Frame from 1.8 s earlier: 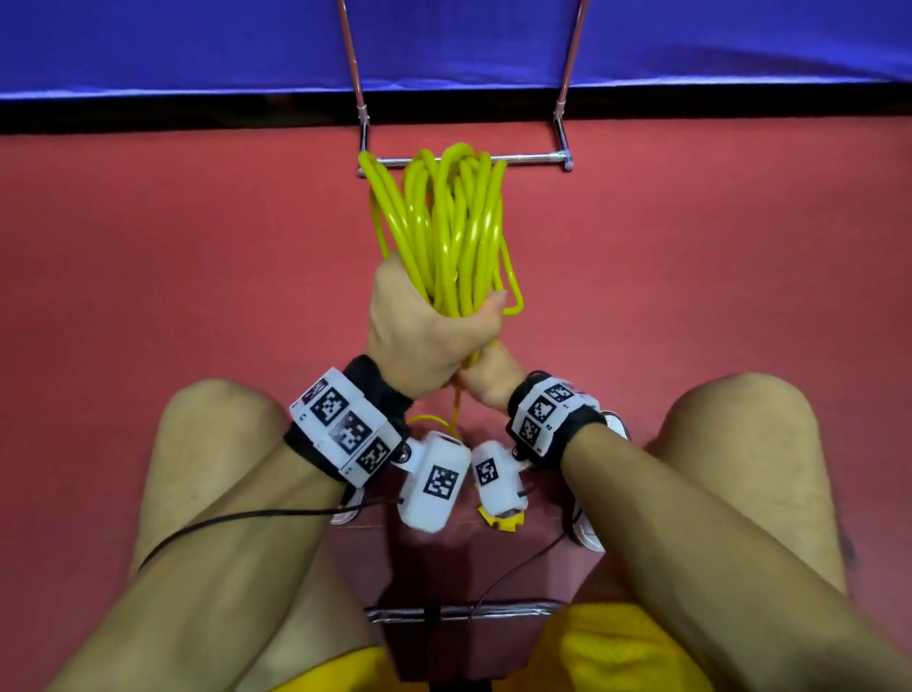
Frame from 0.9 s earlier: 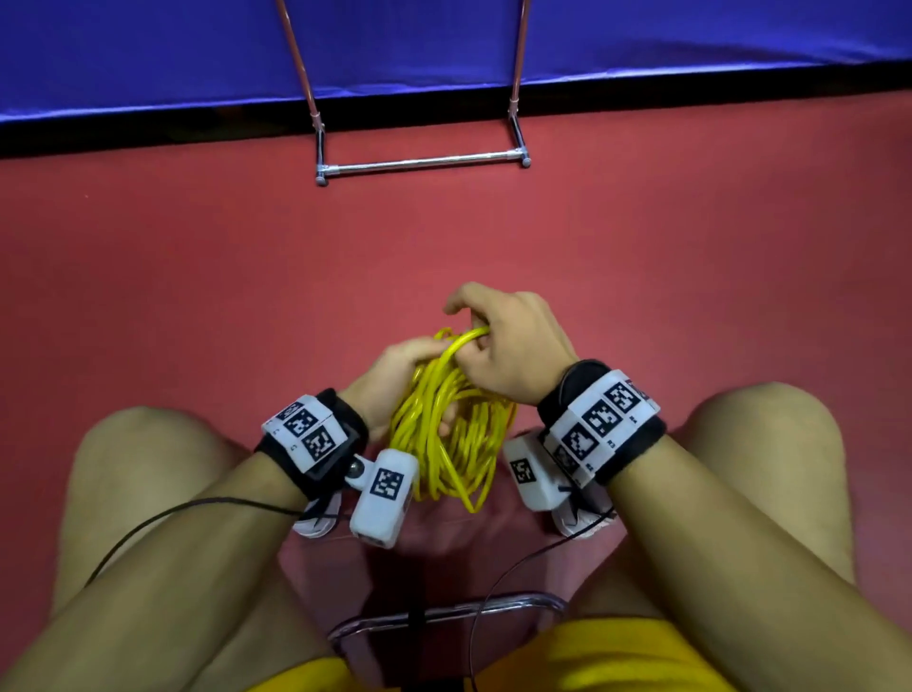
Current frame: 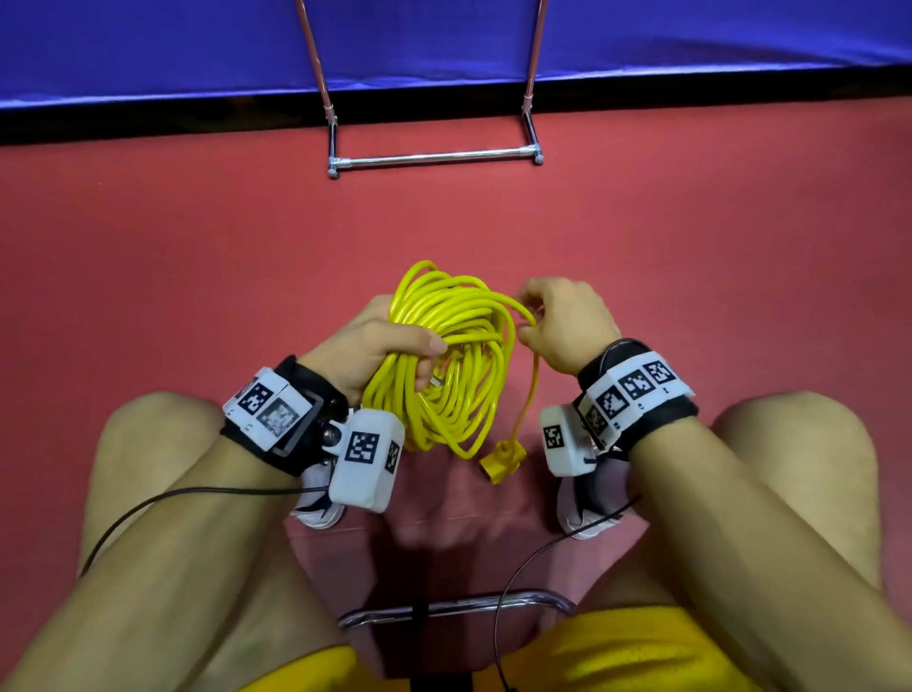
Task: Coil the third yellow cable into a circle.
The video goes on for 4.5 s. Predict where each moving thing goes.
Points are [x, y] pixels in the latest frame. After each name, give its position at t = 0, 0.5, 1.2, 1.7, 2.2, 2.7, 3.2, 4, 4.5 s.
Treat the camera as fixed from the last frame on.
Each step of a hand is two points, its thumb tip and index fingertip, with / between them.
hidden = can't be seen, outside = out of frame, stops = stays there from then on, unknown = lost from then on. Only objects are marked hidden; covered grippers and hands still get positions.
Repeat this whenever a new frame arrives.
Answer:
yellow extension cable with socket head: [449, 357] [428, 286] [324, 241] [368, 280] [424, 315] [429, 323] [439, 340] [426, 327] [427, 327]
left hand: [448, 349]/[437, 355] [358, 250]/[398, 256] [275, 199]/[287, 214] [413, 263]/[390, 283] [416, 311]/[435, 313] [454, 369]/[465, 342] [481, 352]/[471, 361] [446, 334]/[437, 324] [464, 324]/[460, 307]
right hand: [521, 329]/[517, 314] [509, 371]/[512, 380] [482, 400]/[484, 395] [424, 351]/[397, 365] [427, 378]/[410, 343] [443, 309]/[442, 347] [431, 309]/[483, 360] [489, 284]/[498, 289] [454, 291]/[454, 283]

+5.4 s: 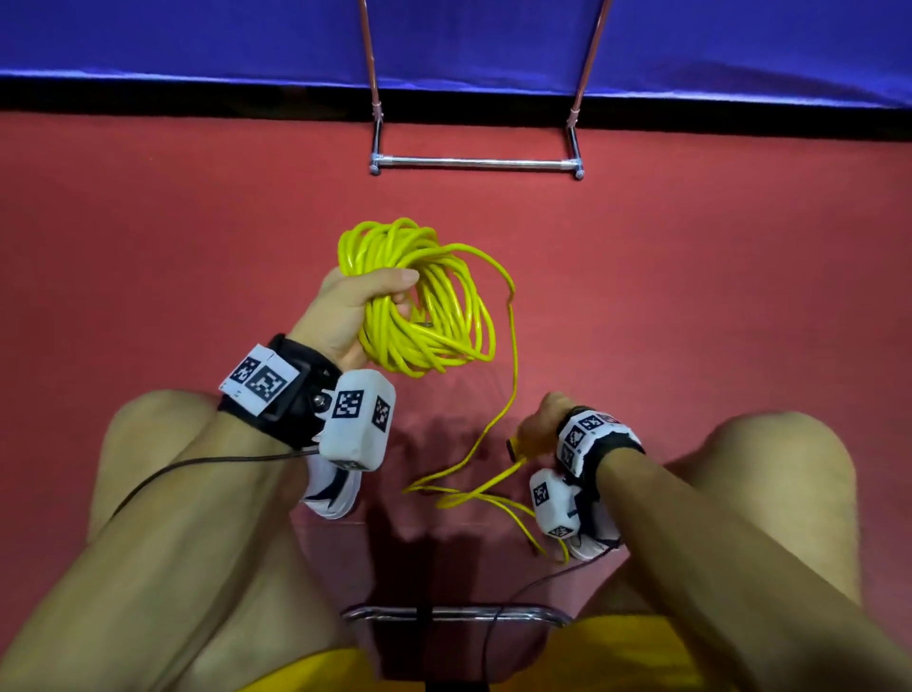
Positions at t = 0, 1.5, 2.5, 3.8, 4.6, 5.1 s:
yellow extension cable with socket head: [416, 300] [411, 236] [499, 378] [411, 270] [499, 353] [419, 270]
left hand: [420, 280]/[401, 281] [394, 205]/[396, 196] [505, 356]/[532, 357] [459, 297]/[433, 313] [459, 331]/[506, 319] [390, 247]/[412, 231]
right hand: [551, 438]/[541, 427] [474, 430]/[489, 441] [537, 324]/[535, 312] [512, 369]/[482, 371] [588, 253]/[566, 326] [508, 367]/[517, 420]

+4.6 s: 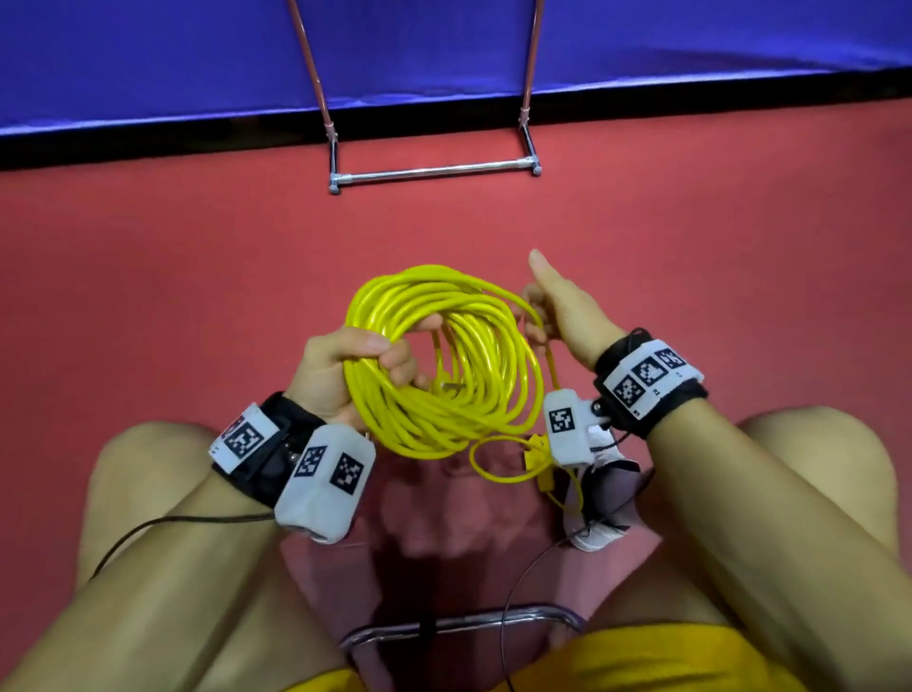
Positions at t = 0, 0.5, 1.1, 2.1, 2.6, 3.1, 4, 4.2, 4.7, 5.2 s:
yellow extension cable with socket head: [445, 361] [361, 288] [362, 321] [453, 395] [412, 351] [372, 288] [271, 264] [338, 308] [464, 425] [469, 429]
left hand: [389, 346]/[444, 327] [318, 270]/[344, 251] [401, 326]/[392, 340] [420, 381]/[468, 360] [322, 324]/[350, 325] [287, 261]/[328, 254] [336, 243]/[326, 269] [395, 321]/[364, 329] [485, 428]/[492, 416] [479, 415]/[497, 415]
right hand: [523, 251]/[515, 325] [467, 371]/[485, 423] [410, 423]/[438, 429] [479, 287]/[489, 297] [513, 255]/[454, 323] [482, 401]/[488, 402] [474, 409]/[450, 397] [449, 356]/[441, 351] [484, 349]/[467, 318] [507, 364]/[477, 305]

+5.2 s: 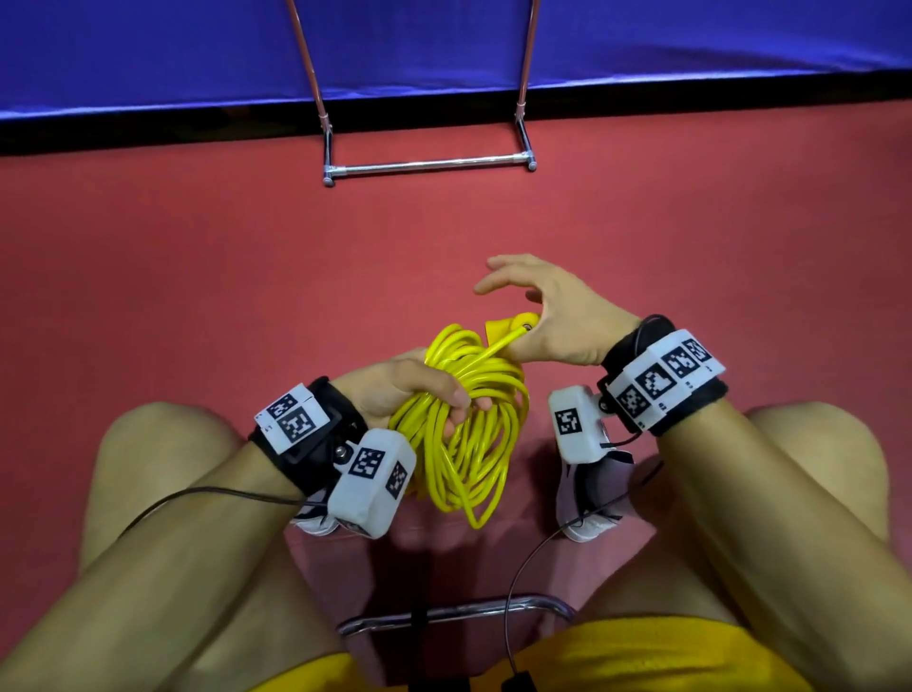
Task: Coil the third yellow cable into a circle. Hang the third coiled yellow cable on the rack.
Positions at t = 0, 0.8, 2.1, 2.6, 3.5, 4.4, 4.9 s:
yellow extension cable with socket head: [463, 418] [452, 380] [473, 273] outside hidden hidden hidden
left hand: [472, 405]/[490, 405] [438, 357]/[462, 357] [460, 229]/[426, 181] outside unknown
right hand: [501, 354]/[472, 296] [464, 351]/[525, 255] [515, 244]/[572, 130] outside unknown

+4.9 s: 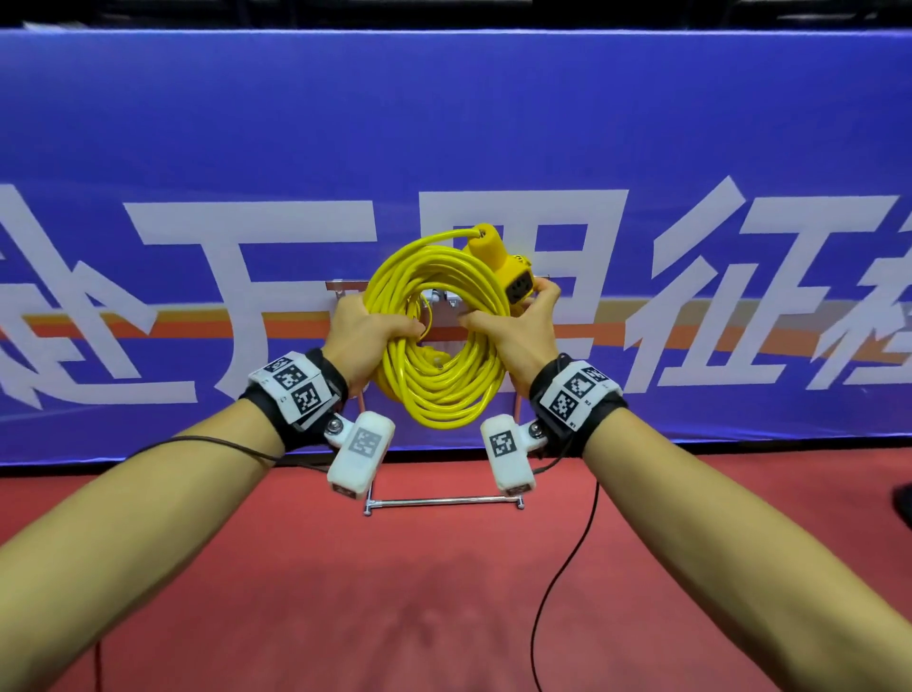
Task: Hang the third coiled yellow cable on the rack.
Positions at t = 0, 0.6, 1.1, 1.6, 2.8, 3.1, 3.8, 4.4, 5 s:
yellow extension cable with socket head: [439, 332] [446, 354] [441, 326] [438, 322] [442, 311] [449, 303] [453, 307] stops
left hand: [426, 331]/[418, 317] [432, 344]/[426, 331] [430, 320]/[427, 309] [437, 324]/[435, 317] [442, 312]/[437, 306] [447, 304]/[446, 298] [450, 312]/[434, 300] [452, 310]/[443, 300] [449, 306]/[445, 296]
right hand: [459, 314]/[518, 282] [496, 300]/[493, 299] [496, 268]/[500, 269] [468, 266]/[474, 266] [455, 269]/[465, 270] [458, 294]/[458, 282] [464, 305]/[462, 288] [457, 309]/[451, 297] [457, 310]/[459, 302]

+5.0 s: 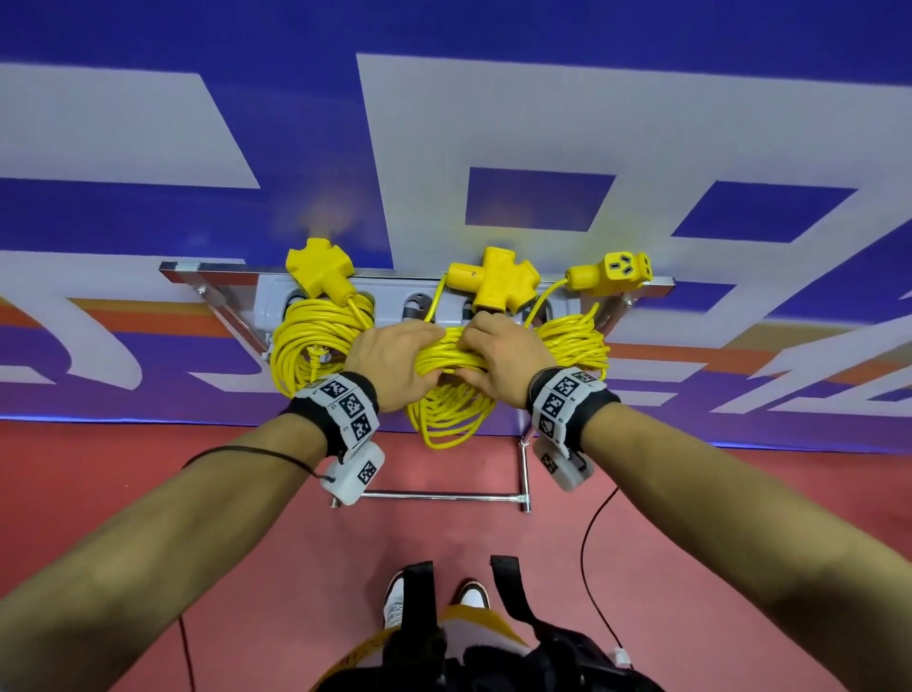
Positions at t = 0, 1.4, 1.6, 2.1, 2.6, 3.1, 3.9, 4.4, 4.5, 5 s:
yellow extension cable with socket head: [452, 382] [446, 382] [449, 379] [456, 382] [456, 390] [447, 387] [445, 366] [449, 362] [449, 363] [460, 375]
left hand: [443, 374]/[438, 333] [442, 359]/[439, 331] [439, 349]/[441, 330] [444, 387]/[453, 354] [443, 392]/[443, 361] [431, 354]/[438, 337] [437, 321]/[438, 302] [437, 361]/[452, 336] [430, 369]/[456, 338] [446, 408]/[475, 368]
right hand: [461, 380]/[468, 352] [458, 356]/[464, 340] [458, 346]/[467, 333] [467, 386]/[477, 356] [467, 388]/[480, 367] [457, 342]/[468, 336] [457, 326]/[468, 317] [469, 360]/[483, 358] [469, 358]/[484, 357] [487, 403]/[500, 377]

